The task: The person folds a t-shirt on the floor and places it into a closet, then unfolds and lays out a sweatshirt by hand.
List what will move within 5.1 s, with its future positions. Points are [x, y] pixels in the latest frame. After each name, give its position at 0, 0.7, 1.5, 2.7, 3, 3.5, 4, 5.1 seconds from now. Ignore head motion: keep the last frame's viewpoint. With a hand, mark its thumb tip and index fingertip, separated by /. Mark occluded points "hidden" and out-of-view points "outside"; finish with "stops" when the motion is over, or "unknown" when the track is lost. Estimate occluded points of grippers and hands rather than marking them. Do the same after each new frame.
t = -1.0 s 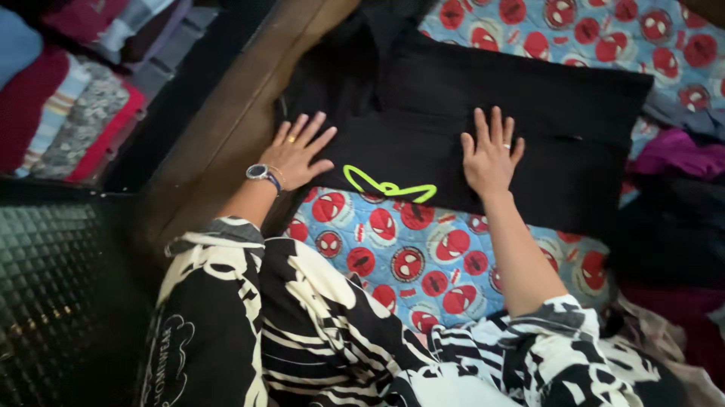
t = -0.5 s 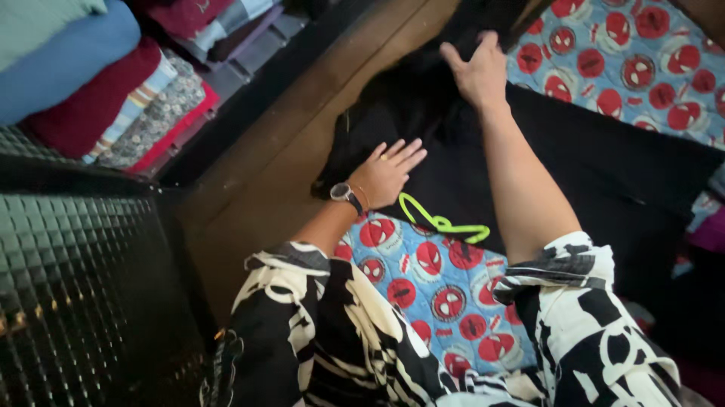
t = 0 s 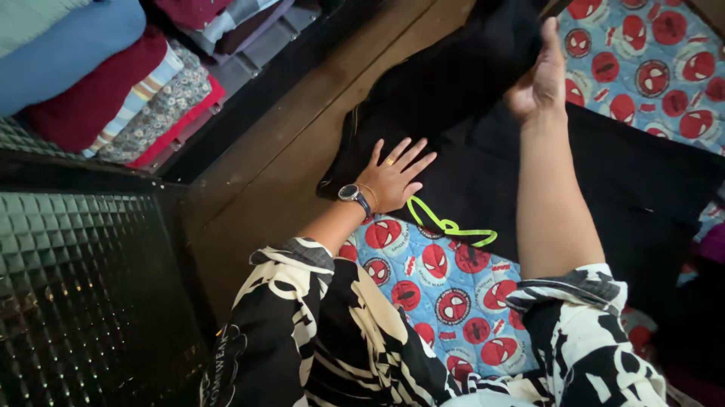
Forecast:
black long-sleeved shirt with neon green print: [498, 164] [497, 169] [517, 198] [513, 178] [510, 173] [515, 176] [515, 180] [519, 212]
left hand: [418, 187]/[432, 153] [415, 207]/[424, 144] [374, 170]/[367, 133] [374, 170]/[359, 149] [381, 148]/[361, 128] [388, 172]/[386, 141] [393, 194]/[399, 165] [386, 207]/[391, 199]
right hand: [543, 28]/[523, 26] [541, 79]/[586, 11] [462, 322]/[447, 319] [459, 206]/[463, 197] [458, 156]/[456, 170] [454, 194]/[456, 187] [448, 274]/[451, 258] outside

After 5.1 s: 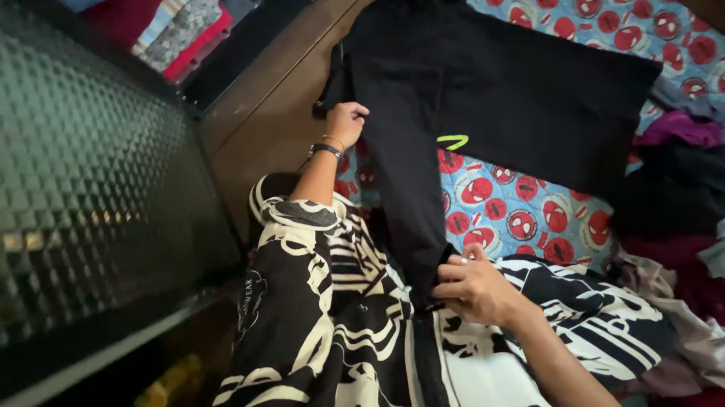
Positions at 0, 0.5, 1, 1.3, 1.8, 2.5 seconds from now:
black long-sleeved shirt with neon green print: [476, 88] [486, 100] [492, 114] [491, 115] [489, 114] [485, 98]
left hand: [363, 121]/[367, 113] [435, 290]/[418, 270] [426, 310]/[427, 298] [423, 319]/[417, 308] [424, 316]/[417, 314] [429, 156]/[432, 138]
right hand: [450, 303]/[437, 297] [446, 298]/[451, 279] [485, 303]/[468, 287] [472, 310]/[453, 295] [452, 339]/[448, 295] [437, 306]/[415, 287]

